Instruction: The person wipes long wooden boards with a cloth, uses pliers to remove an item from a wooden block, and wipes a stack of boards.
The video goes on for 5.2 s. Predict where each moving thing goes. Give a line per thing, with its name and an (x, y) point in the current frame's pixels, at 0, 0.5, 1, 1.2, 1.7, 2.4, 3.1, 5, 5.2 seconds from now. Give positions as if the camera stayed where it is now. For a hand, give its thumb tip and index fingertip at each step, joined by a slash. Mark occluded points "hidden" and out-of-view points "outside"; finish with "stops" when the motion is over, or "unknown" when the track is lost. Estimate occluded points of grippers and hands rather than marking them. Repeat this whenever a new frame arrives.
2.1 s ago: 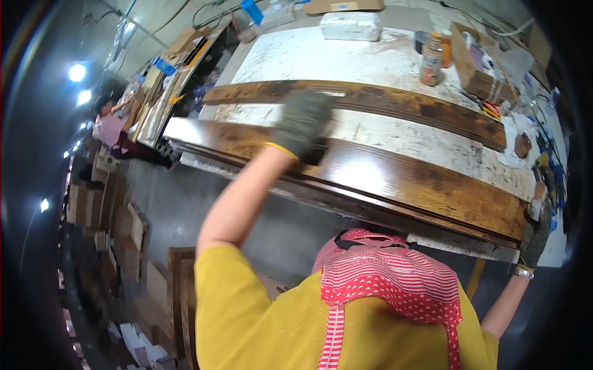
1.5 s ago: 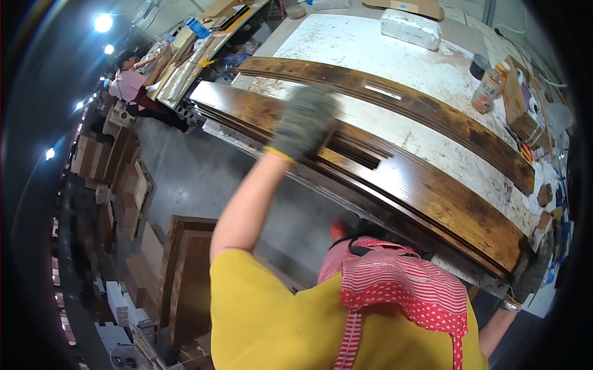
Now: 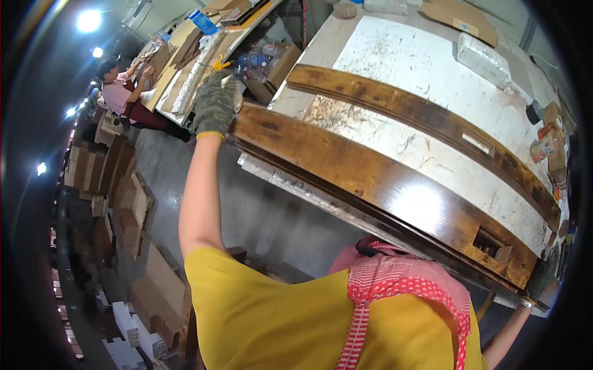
stained white cloth: (236, 95) (258, 129) (281, 165) (313, 177) (273, 157) (269, 135) (256, 139) (307, 130) (272, 110)
long slotted wooden board: (431, 202) (431, 202) (431, 202) (431, 202) (431, 202) (431, 202) (431, 202) (434, 221) (432, 222)
left hand: (232, 78)/(226, 76) (244, 122)/(237, 121) (259, 138)/(257, 126) (303, 159)/(297, 148) (260, 138)/(256, 132) (304, 154)/(302, 145) (288, 145)/(285, 139) (297, 119)/(297, 113) (266, 105)/(266, 104)
right hand: (546, 262)/(554, 248) (547, 261)/(555, 249) (547, 261)/(553, 249) (547, 261)/(554, 250) (543, 261)/(550, 248) (545, 259)/(551, 247) (548, 260)/(550, 247) (541, 250)/(544, 243) (542, 248)/(544, 243)

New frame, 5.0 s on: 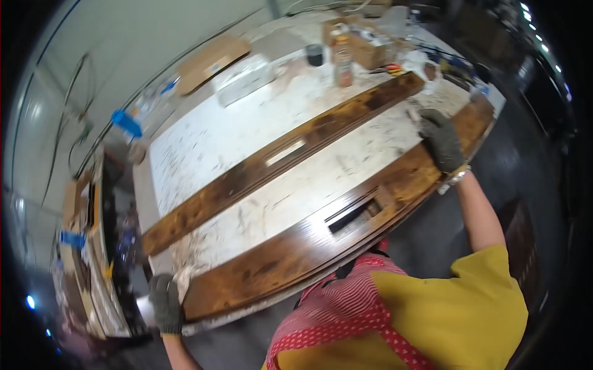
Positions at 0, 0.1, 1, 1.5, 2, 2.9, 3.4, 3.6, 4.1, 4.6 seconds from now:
stained white cloth: (183, 280) (157, 284) (323, 275) (160, 301) (167, 294) (233, 269) (233, 269) (231, 269) (273, 258) (306, 227)
long slotted wooden board: (338, 220) (339, 223) (337, 185) stops
small brown-stained white pad: (414, 117) (421, 123) (419, 109) (335, 236) (205, 316) (322, 268) (428, 222) (363, 239) (417, 195) (460, 153)
left hand: (170, 281)/(167, 276) (150, 285)/(151, 284) (291, 279)/(283, 262) (148, 288)/(144, 280) (158, 282)/(154, 277) (233, 252)/(229, 246) (231, 250)/(227, 245) (229, 250)/(226, 245) (273, 240)/(273, 225) (313, 210)/(310, 202)
right hand: (430, 130)/(427, 120) (428, 129)/(426, 122) (431, 123)/(426, 107) (352, 241)/(345, 227) (228, 320)/(212, 317) (334, 285)/(322, 268) (415, 238)/(414, 226) (372, 260)/(367, 247) (424, 212)/(422, 197) (471, 164)/(469, 148)

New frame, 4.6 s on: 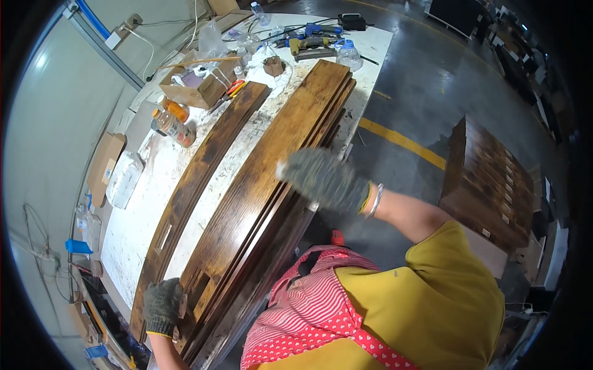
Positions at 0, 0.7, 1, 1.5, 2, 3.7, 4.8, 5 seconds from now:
stained white cloth: (182, 303) (209, 279) (178, 341) (173, 297) (173, 262) (96, 293) (267, 155) (267, 152)
long slotted wooden board: (183, 202) (183, 202) (183, 202) (187, 207) (201, 172) (236, 198) (269, 151) (278, 138)
small brown-stained white pad: (281, 170) (290, 77) (290, 79) (284, 83) (277, 87) (230, 141) (353, 62) (360, 61)
left hand: (179, 291)/(178, 284) (251, 247)/(238, 234) (200, 340)/(185, 334) (158, 257)/(150, 252) (177, 242)/(170, 242) (69, 294)/(72, 285) (288, 159)/(265, 124) (291, 155)/(266, 122)
right hand: (306, 170)/(291, 156) (308, 83)/(298, 75) (306, 83)/(297, 75) (301, 93)/(296, 85) (282, 90)/(284, 86) (240, 150)/(232, 132) (358, 66)/(344, 61) (370, 67)/(357, 60)

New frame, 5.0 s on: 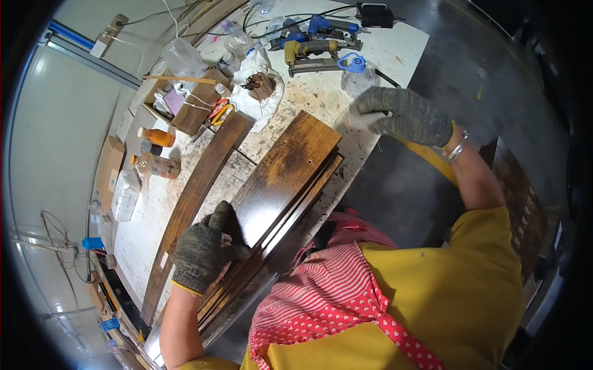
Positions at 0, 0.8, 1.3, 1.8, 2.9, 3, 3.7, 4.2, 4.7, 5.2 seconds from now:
stained white cloth: (225, 242) (230, 204) (230, 195) (230, 195) (230, 195) (230, 195) (230, 195) (230, 195) hidden hidden
long slotted wooden board: (243, 215) (254, 233) stops
small brown-stained white pad: (359, 120) (363, 121) (359, 93) (323, 89) (171, 226) (172, 235) (177, 242) (250, 226) (390, 199) (398, 213)
scissors with yellow and red handles: (216, 116) (216, 116) (216, 116) (216, 116) (216, 116) (216, 116) (214, 117) (343, 82) (431, 177) (429, 192)
left hand: (246, 255)/(225, 206) (234, 187)/(232, 178) (199, 147)/(200, 136) (253, 118)/(248, 108) (162, 231)/(162, 220) (167, 239)/(167, 230) (181, 245)/(178, 235) (245, 229)/(257, 208) (382, 200)/(391, 188) (394, 212)/(401, 204)
right hand: (372, 135)/(355, 119) (360, 138)/(354, 111) (361, 95)/(345, 84) (327, 81)/(306, 74) (208, 115)/(211, 113) (213, 118)/(215, 114) (225, 110)/(220, 103) (353, 106)/(334, 75) (443, 194)/(441, 158) (441, 207)/(440, 181)

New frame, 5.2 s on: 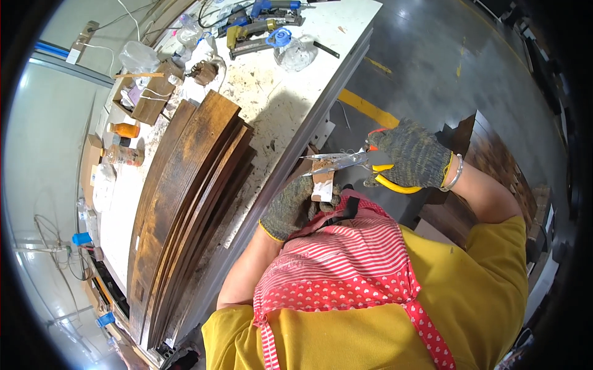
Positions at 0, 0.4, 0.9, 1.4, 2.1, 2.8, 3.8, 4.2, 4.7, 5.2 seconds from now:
small brown-stained white pad: (322, 180) (321, 198) (312, 199) (300, 195) (304, 192) (311, 189) (318, 193) (307, 192) (300, 182) (319, 175)
scissors with yellow and red handles: (362, 158) (357, 174) (366, 168) (361, 165) (350, 168) (355, 167) (359, 161) (374, 150) (379, 150) (382, 156)
left hand: (313, 179)/(329, 172) (316, 199)/(329, 192) (303, 194)/(317, 194) (301, 203)/(310, 188) (297, 191)/(314, 179) (303, 188)/(322, 183) (312, 184)/(327, 181) (296, 181)/(313, 185) (288, 177)/(303, 174) (314, 174)/(321, 168)
right hand: (379, 175)/(376, 145) (375, 182)/(372, 166) (374, 181)/(378, 171) (376, 178)/(373, 156) (373, 181)/(365, 163) (375, 183)/(368, 164) (380, 168)/(374, 143) (391, 165)/(391, 148) (393, 164)/(394, 142) (395, 169)/(394, 142)

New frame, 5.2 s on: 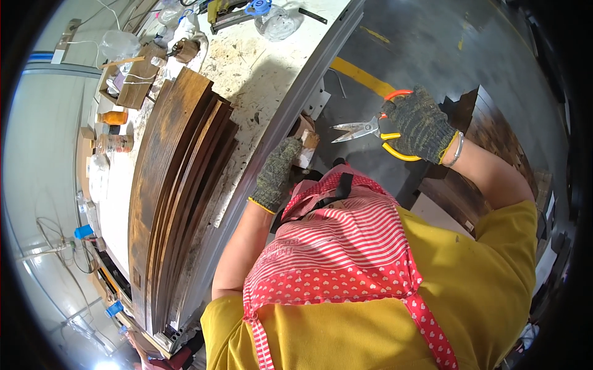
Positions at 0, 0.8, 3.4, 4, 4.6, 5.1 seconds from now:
small brown-stained white pad: (307, 148) (200, 199) (209, 32) (217, 48) (191, 36) (181, 45)
scissors with yellow and red handles: (374, 127) (310, 46) (123, 64) stops
small dark stirring stick: hidden hidden (159, 48) (178, 52) (161, 54) (162, 56)
left hand: (300, 148)/(309, 141) (181, 200)/(196, 182) (128, 106)/(126, 98) (187, 50)/(184, 57) (160, 61)/(163, 70) (162, 63)/(165, 69)
right hand: (391, 142)/(389, 112) (311, 74)/(316, 62) (209, 24)/(204, 36) (216, 41)/(219, 42) (194, 39)/(197, 35) (181, 46)/(186, 39)

